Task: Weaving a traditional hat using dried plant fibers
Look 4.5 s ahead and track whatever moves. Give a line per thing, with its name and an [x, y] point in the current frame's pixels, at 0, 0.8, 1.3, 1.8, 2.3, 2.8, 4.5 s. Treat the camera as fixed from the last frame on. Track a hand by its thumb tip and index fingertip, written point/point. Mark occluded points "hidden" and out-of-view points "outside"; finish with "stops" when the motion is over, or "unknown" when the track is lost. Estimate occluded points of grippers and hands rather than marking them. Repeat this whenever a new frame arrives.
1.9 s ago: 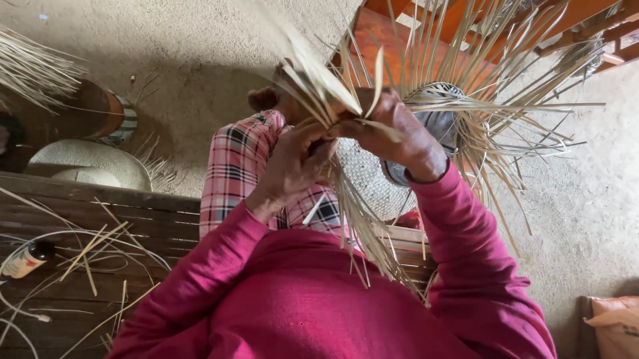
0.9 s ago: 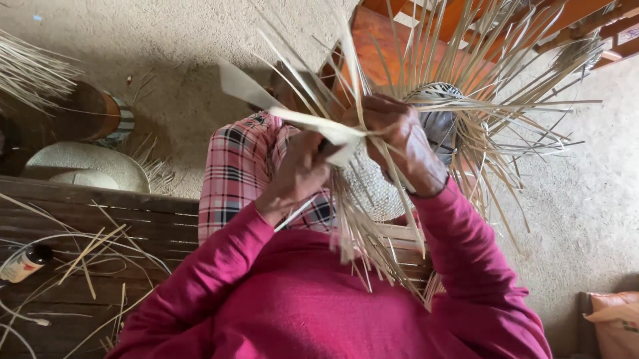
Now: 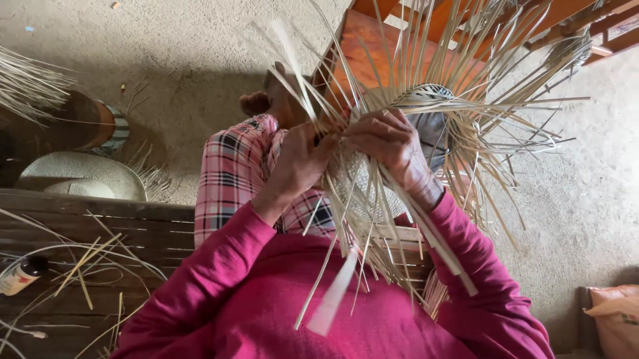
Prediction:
left hand: [347, 135]/[344, 149] [346, 136]/[345, 143] [342, 137]/[345, 146] [345, 135]/[351, 141] [360, 123]/[363, 122] [364, 118]/[361, 118] [336, 90]/[345, 99]
right hand: [348, 144]/[348, 139] [364, 137]/[360, 134] [361, 131]/[359, 134] [362, 131]/[366, 132] [358, 120]/[363, 113] [356, 115]/[364, 110] [371, 95]/[378, 104]

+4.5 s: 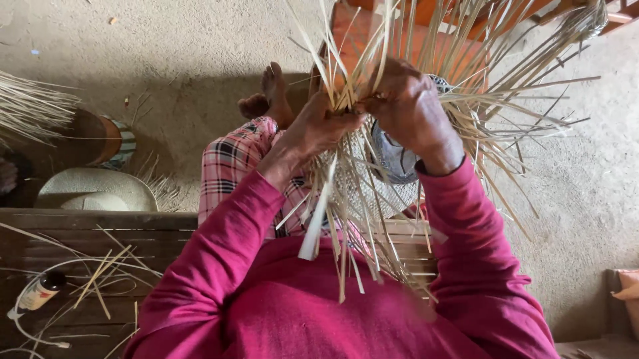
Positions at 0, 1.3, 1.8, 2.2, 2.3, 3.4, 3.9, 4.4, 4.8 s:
left hand: [327, 90]/[338, 98] [338, 94]/[349, 104] [354, 114]/[347, 111] [373, 106]/[356, 122] [375, 113]/[361, 124] [377, 109]/[348, 122] [360, 115]/[339, 120] [356, 106]/[339, 117] [299, 113]/[303, 107]
right hand: [360, 94]/[367, 103] [364, 92]/[366, 97] [390, 131]/[385, 125] [395, 104]/[396, 121] [400, 96]/[399, 113] [378, 116]/[378, 113] [376, 101]/[373, 102] [288, 170]/[275, 169] [288, 193]/[277, 193]

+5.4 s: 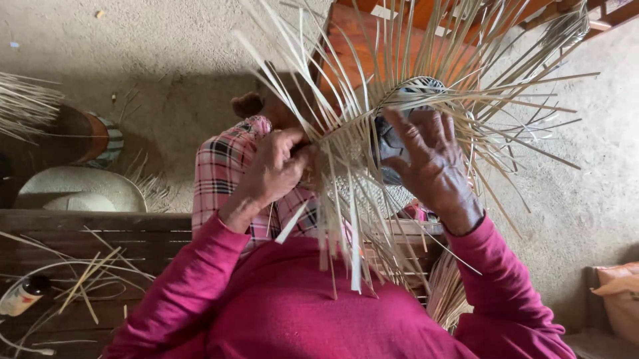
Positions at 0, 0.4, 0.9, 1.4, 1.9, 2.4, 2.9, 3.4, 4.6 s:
left hand: [324, 149]/[324, 154] [320, 147]/[316, 158] [317, 142]/[323, 150] [313, 149]/[322, 155] [310, 149]/[317, 142] [319, 136]/[321, 140] [324, 140]/[327, 138] [329, 139]/[329, 153] [332, 134]/[329, 155]
right hand: [382, 155]/[385, 107] [324, 164]/[314, 141] [312, 135]/[317, 141] [321, 151]/[328, 150] [304, 145]/[314, 142] [316, 122]/[328, 128] [322, 130]/[331, 136] [336, 122]/[330, 118] [339, 140]/[341, 135]

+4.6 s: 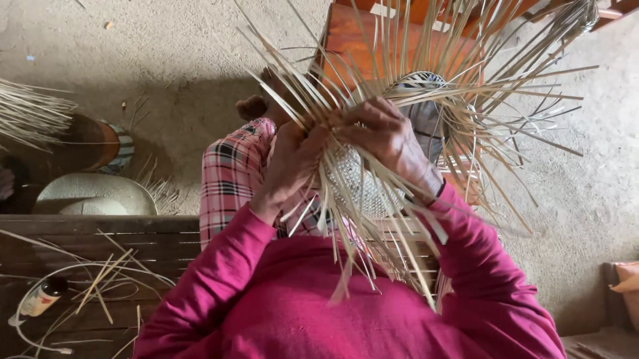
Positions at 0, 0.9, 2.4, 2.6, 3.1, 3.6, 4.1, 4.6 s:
left hand: [332, 132]/[330, 153] [345, 121]/[347, 131] [349, 124]/[330, 139] [347, 117]/[343, 126] [355, 120]/[343, 130] [359, 112]/[334, 127] [362, 108]/[343, 117] [361, 107]/[355, 110]
right hand: [340, 139]/[341, 133] [335, 111]/[348, 118] [353, 109]/[361, 107] [347, 97]/[359, 100] [355, 102]/[363, 103] [364, 103]/[369, 113] [365, 101]/[381, 101] [372, 95]/[373, 92]

